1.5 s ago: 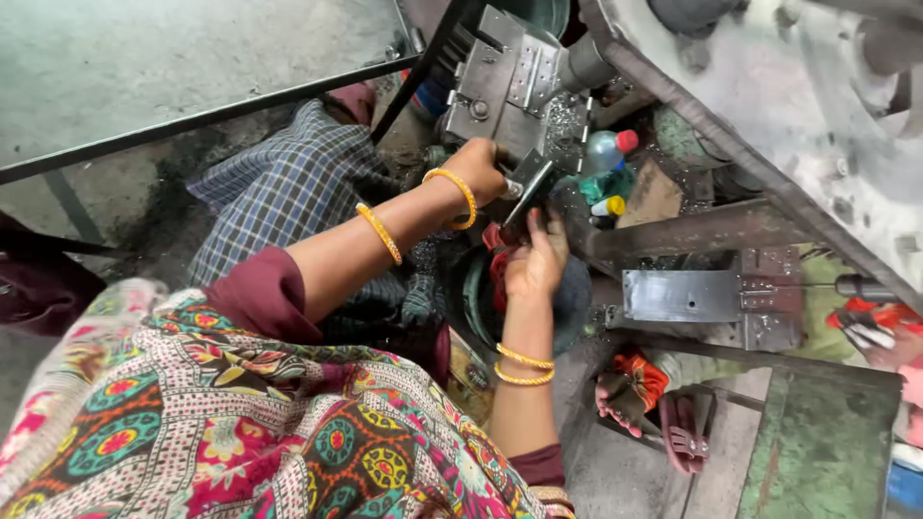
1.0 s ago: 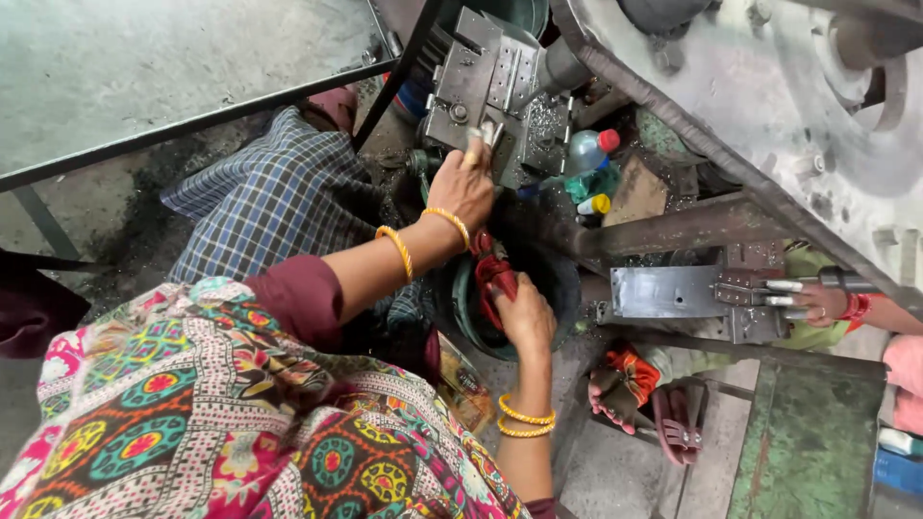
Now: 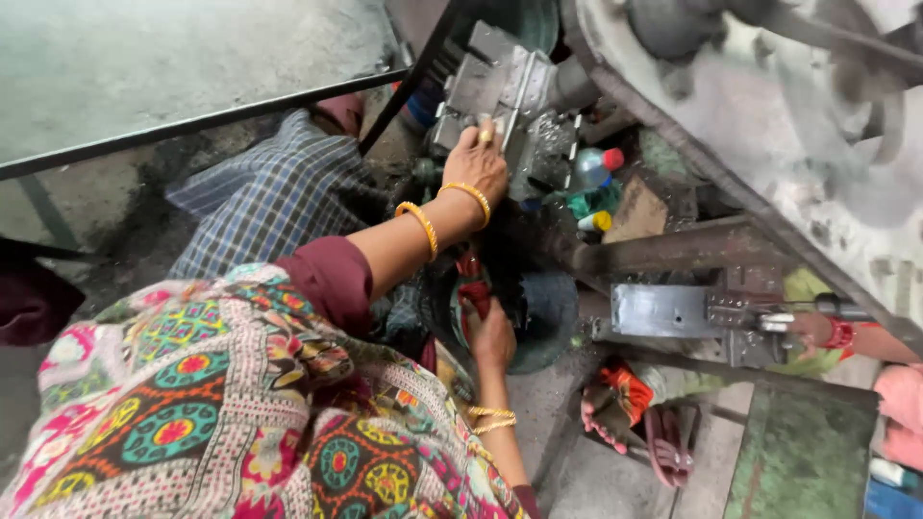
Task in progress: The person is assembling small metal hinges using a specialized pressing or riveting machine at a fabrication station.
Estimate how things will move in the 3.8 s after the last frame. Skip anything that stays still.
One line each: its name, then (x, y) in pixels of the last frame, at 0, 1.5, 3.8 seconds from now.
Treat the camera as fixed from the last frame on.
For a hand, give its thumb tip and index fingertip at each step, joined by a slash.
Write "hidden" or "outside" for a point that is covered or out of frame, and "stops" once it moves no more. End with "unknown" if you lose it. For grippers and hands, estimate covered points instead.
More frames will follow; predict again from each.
red cloth-wrapped lever handle: (475, 296) (494, 276) (573, 316)
steel hinge: (503, 133) (508, 107) (570, 137)
left hand: (489, 166)/(479, 151) (502, 144)/(492, 134) (536, 121)/(535, 97)
right hand: (462, 298)/(484, 296) (488, 279)/(513, 282) outside

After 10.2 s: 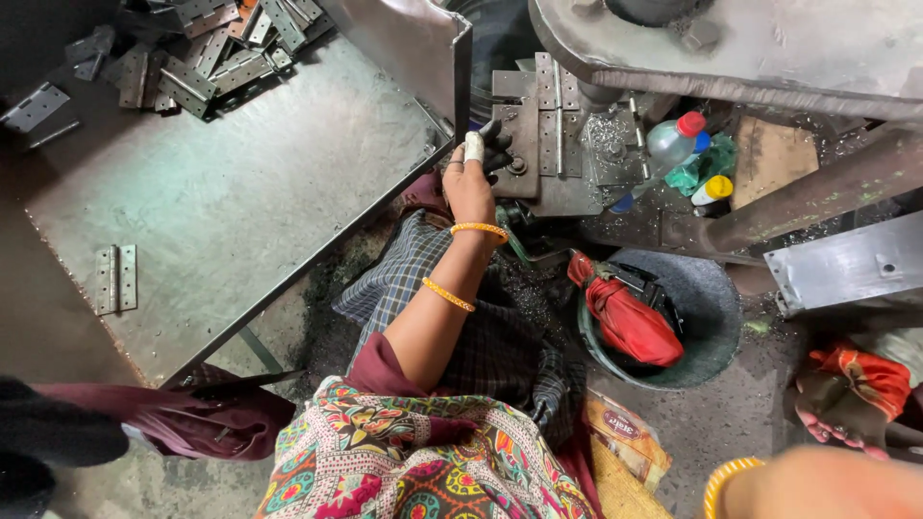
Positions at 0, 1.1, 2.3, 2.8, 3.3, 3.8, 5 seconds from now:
red cloth-wrapped lever handle: (629, 320) (600, 321) (608, 317) (609, 315) (610, 309) (594, 321) (605, 306)
steel hinge: (560, 143) (556, 129) (555, 104) (561, 107) (559, 108) (553, 102) (571, 184)
steel hinge: (557, 82) (556, 75) (542, 63) (548, 63) (544, 62) hidden hidden
left hand: (472, 139)/(483, 136) (552, 169)/(547, 167) (555, 131)/(552, 102) (559, 137)/(555, 109) (555, 138)/(552, 107) (550, 132)/(549, 100) (581, 203)/(564, 168)
right hand: (705, 242)/(777, 165) (602, 336)/(624, 319) (608, 335)/(627, 306) (605, 329)/(632, 303) (607, 327)/(631, 304) (592, 337)/(618, 321) (603, 320)/(623, 299)

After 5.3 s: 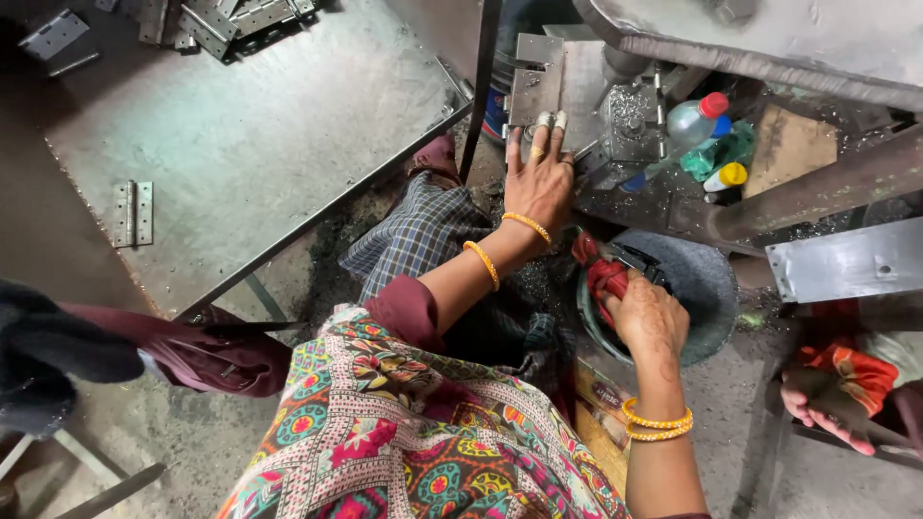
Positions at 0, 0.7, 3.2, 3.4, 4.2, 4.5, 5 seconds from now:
red cloth-wrapped lever handle: (609, 281) (609, 283) (627, 300) stops
steel hinge: (577, 159) (586, 151) (576, 138) (577, 134) (579, 135) (581, 132) (571, 130)
left hand: (564, 177)/(563, 153) (596, 200)/(596, 185) (571, 172)/(568, 135) (576, 175)/(569, 135) (570, 166)/(568, 147) (571, 160)/(573, 134) (565, 161)/(564, 144)

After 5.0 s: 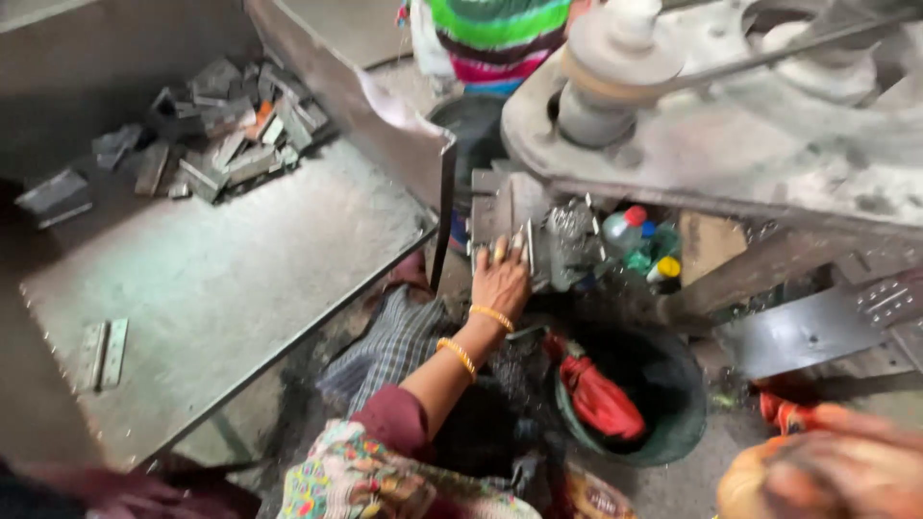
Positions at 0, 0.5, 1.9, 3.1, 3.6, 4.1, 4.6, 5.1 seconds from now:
red cloth-wrapped lever handle: (598, 396) (598, 396) (598, 396) (577, 373) (571, 394) (568, 396) (569, 405) (532, 362)
steel hinge: (525, 248) (522, 248) (526, 243) (532, 242) (533, 232) (532, 217) (534, 212) (528, 220)
left hand: (523, 274)/(520, 259) (518, 276)/(520, 250) (523, 270)/(520, 246) (532, 274)/(520, 268) (529, 259)/(524, 255) (531, 243)/(529, 229) (530, 232)/(529, 210) (437, 259)/(434, 254)
right hand: (777, 460)/(809, 439) (670, 431)/(684, 423) (666, 444)/(678, 451) (580, 397)/(599, 376) (579, 419)/(595, 386) (568, 409)/(588, 392) (568, 422)/(591, 400) (530, 518)/(505, 494)

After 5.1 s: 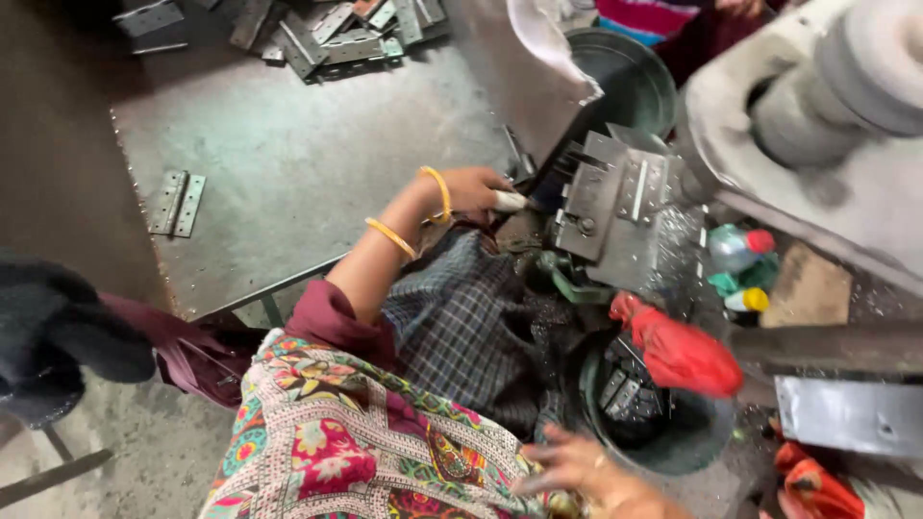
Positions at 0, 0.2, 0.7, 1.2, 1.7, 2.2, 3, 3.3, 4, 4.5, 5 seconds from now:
red cloth-wrapped lever handle: (681, 352) (681, 352) (681, 352) (681, 352) (662, 335) (620, 397) (614, 403) (614, 385) (629, 375) (631, 368) (622, 385)
steel hinge: (640, 190) (640, 190) (640, 190) (640, 190) (640, 190) (640, 190) (640, 190) (640, 190) (669, 194) (661, 172) hidden
steel hinge: hidden hidden hidden (396, 179) (413, 178) (577, 240) (638, 278) (616, 247) (620, 220) (625, 195) (639, 179)
steel hinge: hidden hidden hidden (411, 171) (431, 169) stops
steel hinge: hidden hidden outside (431, 190) (461, 190) stops
left hand: (521, 205)/(513, 197) (434, 95)/(421, 83) (434, 36)/outside (421, 221)/(418, 159) (414, 184)/(418, 183) (579, 271)/(582, 232) (619, 273)/(621, 240) (606, 285)/(597, 263) (619, 251)/(611, 242) (621, 228)/(613, 222) (624, 212)/(618, 207)
right hand: (559, 492)/(536, 460) (551, 450)/(528, 450) (614, 408)/(584, 418) (477, 515)/(451, 484) (662, 310)/(684, 298) (618, 367)/(637, 349) (653, 322)/(659, 298) (606, 395)/(624, 385) (626, 391)/(645, 376) (628, 385)/(644, 383) (620, 386)/(635, 381)

